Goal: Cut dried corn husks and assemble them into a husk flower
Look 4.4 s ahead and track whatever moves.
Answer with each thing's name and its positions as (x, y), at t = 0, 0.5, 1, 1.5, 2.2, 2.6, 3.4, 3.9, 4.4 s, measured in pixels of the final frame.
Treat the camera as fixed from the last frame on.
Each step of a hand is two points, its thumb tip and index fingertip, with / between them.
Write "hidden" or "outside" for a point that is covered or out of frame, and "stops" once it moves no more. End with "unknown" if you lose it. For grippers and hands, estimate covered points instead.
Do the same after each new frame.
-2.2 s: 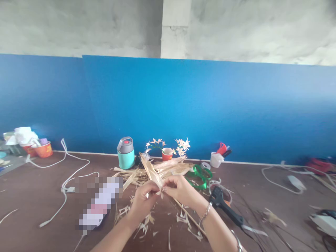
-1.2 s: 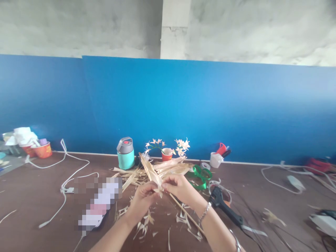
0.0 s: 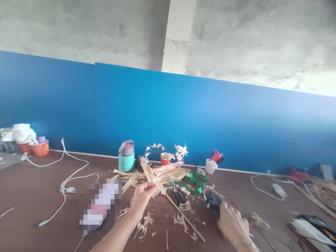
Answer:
small corn husk flower: (158, 185) (158, 187) (157, 189) (157, 191) (157, 191) (157, 191) (158, 190) (159, 191) (146, 176)
black hot glue gun: (216, 204) (209, 186) (172, 199) (170, 202) (169, 202) (169, 202) (173, 198) (173, 207) (215, 206)
left hand: (158, 186)/(157, 189) (158, 186)/(158, 190) (157, 188)/(157, 194) (156, 193)/(158, 197) (157, 192)/(158, 197) (157, 192)/(157, 197) (157, 191)/(158, 194) (155, 190)/(156, 197) (147, 179)/(147, 180)
right hand: (226, 220)/(222, 212) (206, 189)/(206, 179) (173, 202)/(172, 205) (176, 210)/(174, 210) (176, 211)/(175, 210) (175, 210)/(176, 211) (173, 203)/(174, 205) (180, 211)/(176, 207) (223, 216)/(221, 211)

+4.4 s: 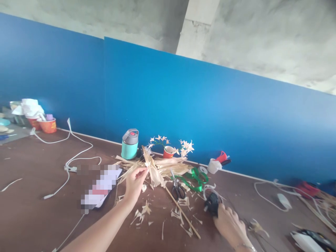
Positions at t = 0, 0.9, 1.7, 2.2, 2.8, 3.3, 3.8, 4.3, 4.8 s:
small corn husk flower: (148, 167) (149, 167) (156, 177) stops
left hand: (149, 170)/(148, 170) (149, 171)/(149, 174) (151, 177)/(153, 179) (153, 178)/(155, 180) stops
right hand: (220, 216)/(218, 210) (158, 183)/(156, 179) (160, 176)/(159, 177) (161, 177)/(159, 178) (162, 176)/(160, 178) (162, 177)/(160, 178) (162, 177)/(160, 179) (161, 178)/(158, 180) (168, 172)/(162, 175)

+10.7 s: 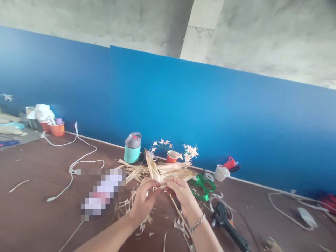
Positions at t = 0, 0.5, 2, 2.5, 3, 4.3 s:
small corn husk flower: (162, 186) (159, 187) (161, 198) (165, 205) (161, 197) (160, 196)
left hand: (159, 189)/(162, 188) (156, 186)/(156, 190) (159, 198)/(162, 200) (160, 201)/(165, 208) (160, 201)/(159, 202) (164, 199)/(158, 202)
right hand: (167, 183)/(166, 188) (162, 184)/(162, 188) (163, 195)/(163, 197) (166, 201)/(168, 208) (166, 190)/(164, 196) (165, 194)/(164, 196)

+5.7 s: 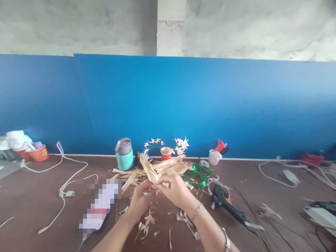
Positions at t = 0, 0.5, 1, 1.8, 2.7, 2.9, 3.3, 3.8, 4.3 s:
small corn husk flower: (156, 187) (155, 186) (149, 183) (156, 186) (160, 196) (159, 195) (161, 189) (159, 186) (157, 187)
left hand: (157, 190)/(155, 195) (157, 190)/(154, 195) (150, 183)/(150, 186) (155, 188)/(155, 193) (161, 196)/(160, 200) (161, 196)/(159, 199) (161, 192)/(161, 192) (157, 185)/(157, 190) (156, 187)/(157, 190)
right hand: (159, 186)/(157, 189) (157, 185)/(159, 189) (151, 188)/(159, 204) (160, 183)/(159, 187) (161, 190)/(162, 193) (162, 189)/(162, 191) (163, 184)/(163, 188) (165, 180)/(165, 181) (161, 183)/(162, 183)

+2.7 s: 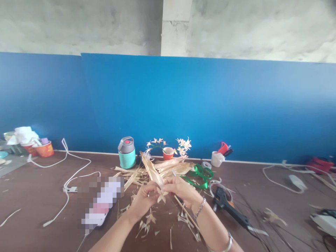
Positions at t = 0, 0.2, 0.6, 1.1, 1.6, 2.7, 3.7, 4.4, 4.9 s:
small corn husk flower: (161, 195) (160, 194) (163, 189) (161, 186) (158, 186) (157, 186) (155, 185) (147, 176) (144, 174)
left hand: (163, 195)/(161, 200) (163, 195)/(161, 199) (162, 192)/(162, 192) (158, 185)/(158, 190) (158, 187)/(159, 190) (154, 186)/(155, 191) (155, 186)/(154, 190) (149, 180)/(148, 183) (147, 176)/(145, 178)
right hand: (163, 190)/(163, 193) (163, 189)/(163, 191) (165, 184)/(165, 188) (166, 180)/(166, 181) (162, 183)/(164, 183) (162, 187)/(163, 189) (170, 170)/(170, 178) (170, 177)/(171, 187) (159, 191)/(158, 194)

